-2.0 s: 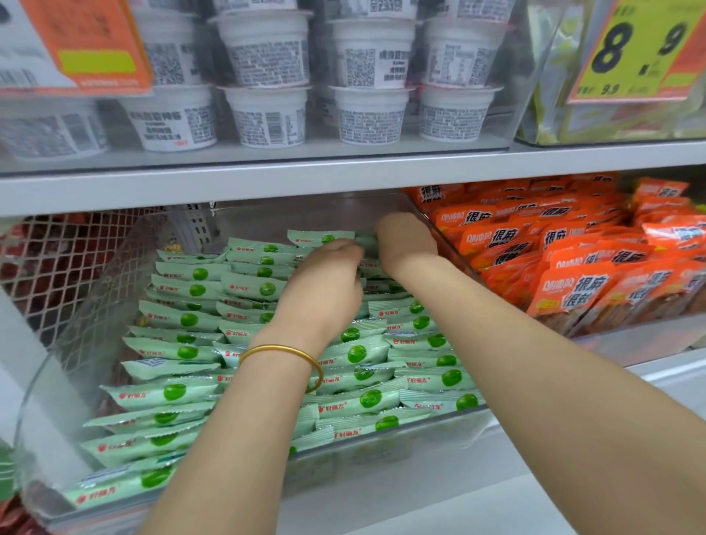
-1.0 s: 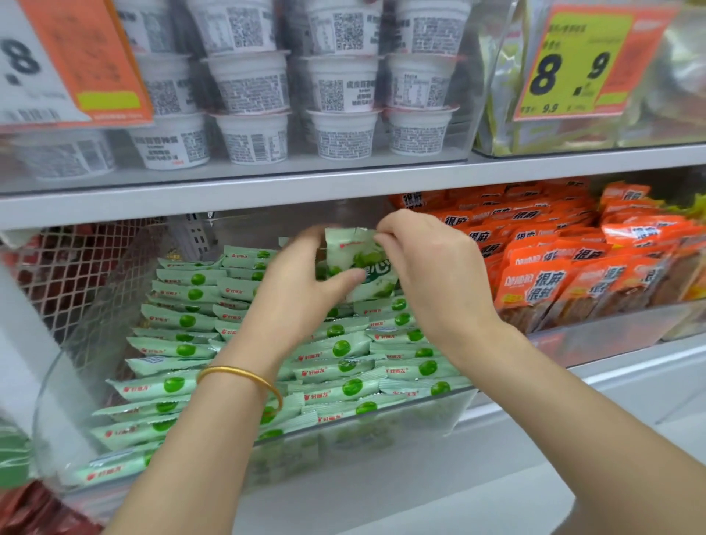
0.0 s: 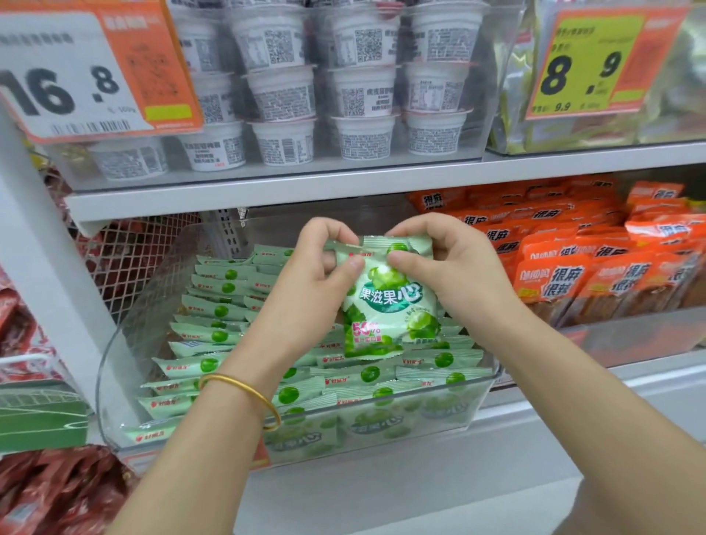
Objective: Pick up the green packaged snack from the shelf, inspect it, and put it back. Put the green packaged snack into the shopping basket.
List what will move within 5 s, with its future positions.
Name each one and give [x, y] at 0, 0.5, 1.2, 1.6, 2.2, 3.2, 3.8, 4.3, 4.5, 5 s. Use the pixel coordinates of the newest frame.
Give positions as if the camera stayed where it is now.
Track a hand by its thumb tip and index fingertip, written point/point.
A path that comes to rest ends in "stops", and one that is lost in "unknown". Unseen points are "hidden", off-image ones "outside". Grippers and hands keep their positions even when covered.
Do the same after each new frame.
green candy packet: [386, 298] [391, 305] [369, 336] [310, 478] outside hidden hidden hidden hidden hidden
left hand: [363, 254]/[360, 240] [369, 260]/[377, 251] [322, 257]/[335, 264] [276, 385]/[275, 386] outside unknown
right hand: [384, 255]/[384, 236] [391, 265]/[391, 249] [417, 291]/[439, 274] [331, 425]/[315, 403] outside unknown

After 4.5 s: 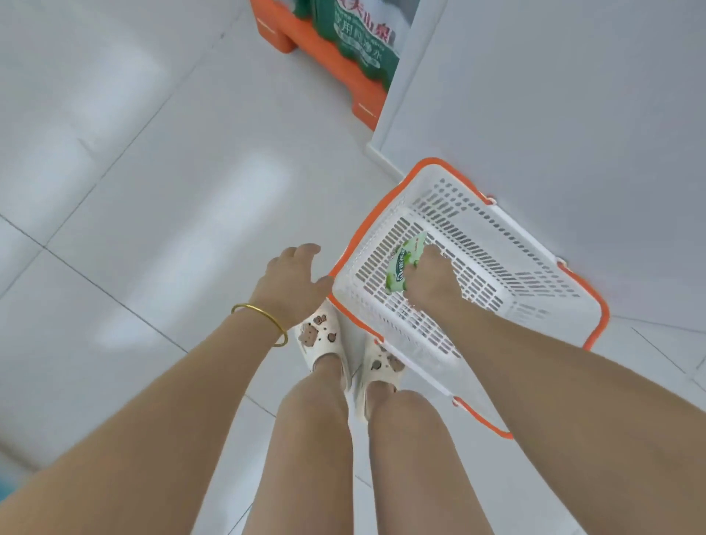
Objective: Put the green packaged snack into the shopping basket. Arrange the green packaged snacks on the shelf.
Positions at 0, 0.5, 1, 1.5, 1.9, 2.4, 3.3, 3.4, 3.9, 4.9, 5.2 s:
green candy packet: [403, 264] [373, 234] [342, 259] hidden hidden hidden hidden hidden hidden hidden hidden
left hand: [327, 278]/[315, 245] [331, 230]/[324, 219] [275, 335]/[253, 303] outside outside outside outside outside outside outside outside
right hand: [415, 265]/[427, 257] [367, 238]/[369, 237] [324, 296]/[328, 286] outside outside outside outside outside outside outside outside

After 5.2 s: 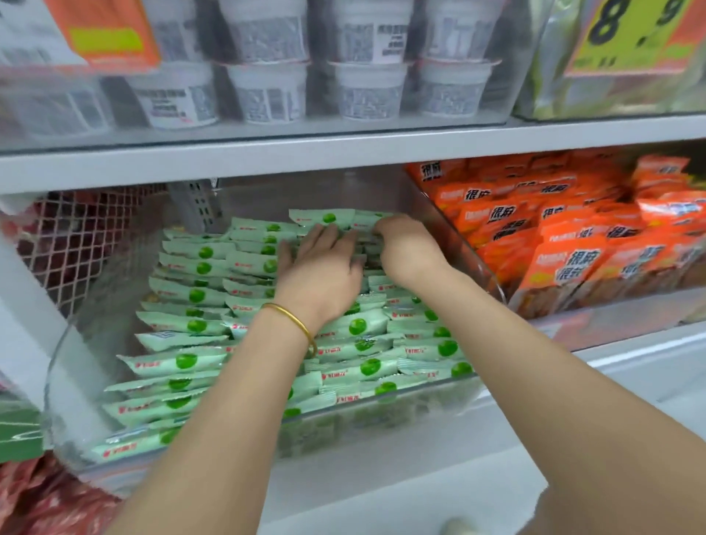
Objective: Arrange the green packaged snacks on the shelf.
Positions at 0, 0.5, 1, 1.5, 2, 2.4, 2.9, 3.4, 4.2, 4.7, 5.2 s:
green candy packet: hidden [366, 225] [365, 214] [362, 251] [378, 275] [392, 261] [368, 258] [374, 263] [386, 262] [369, 211] [362, 220]
left hand: [356, 254]/[352, 224] [356, 248]/[360, 230] [357, 248]/[359, 232] [356, 248]/[354, 222] [380, 313]/[330, 214] [380, 294]/[381, 232] [366, 280]/[347, 201] [363, 289]/[370, 222] [362, 284]/[391, 245] [352, 248]/[344, 221] [350, 239]/[347, 206]
right hand: [394, 245]/[377, 230] [388, 218]/[376, 213] [400, 202]/[384, 190] [386, 221]/[384, 186] [407, 243]/[392, 223] [403, 235]/[435, 175] [394, 249]/[385, 218] [393, 258]/[401, 207] [390, 283]/[394, 250] [412, 216]/[397, 198] [391, 225]/[371, 221]

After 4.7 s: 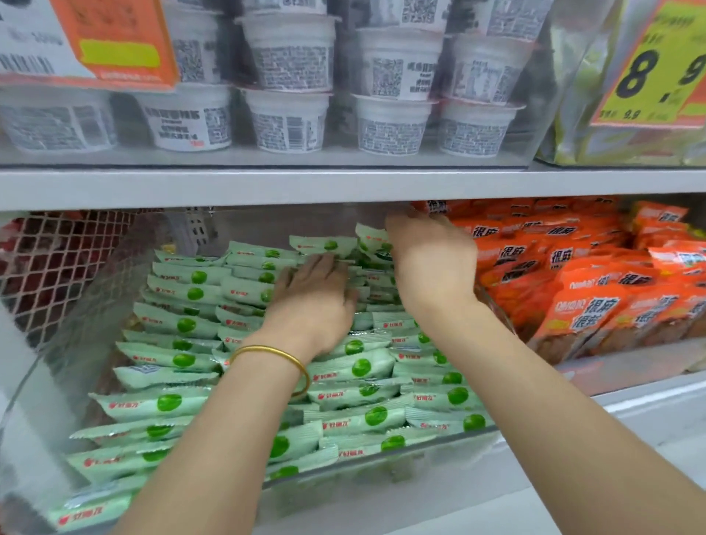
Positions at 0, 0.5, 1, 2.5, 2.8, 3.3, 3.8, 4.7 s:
green candy packet: hidden hidden hidden [396, 299] [401, 296] [402, 298] [404, 309] [407, 285]
left hand: [355, 282]/[346, 253] [353, 272]/[351, 238] [363, 276]/[361, 247] [392, 336]/[376, 252] [385, 318]/[383, 251] [394, 307]/[390, 235] [407, 338]/[387, 219] [374, 322]/[388, 252]
right hand: [419, 252]/[405, 233] [394, 259]/[373, 253] [383, 247]/[371, 247] [427, 286]/[412, 253] [420, 287]/[431, 228] [421, 280]/[438, 218] [434, 285]/[441, 241] [432, 288]/[437, 277]

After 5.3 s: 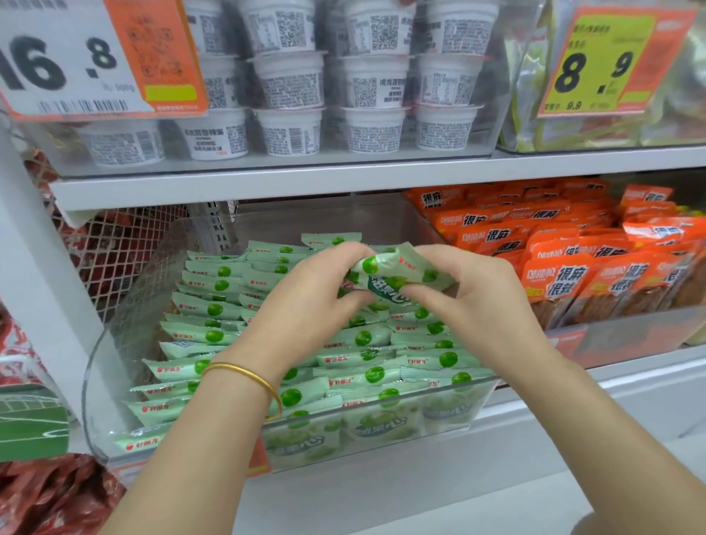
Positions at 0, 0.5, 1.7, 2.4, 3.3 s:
green candy packet: [392, 274] [377, 211] [369, 249] [370, 247] hidden
left hand: [380, 291]/[387, 259] [358, 249]/[343, 223] [345, 256]/[333, 230] [339, 256]/[325, 232] [339, 430]/[328, 340]
right hand: [398, 286]/[392, 250] [410, 221]/[397, 202] [403, 247]/[387, 243] [378, 252]/[382, 240] [381, 403]/[391, 395]

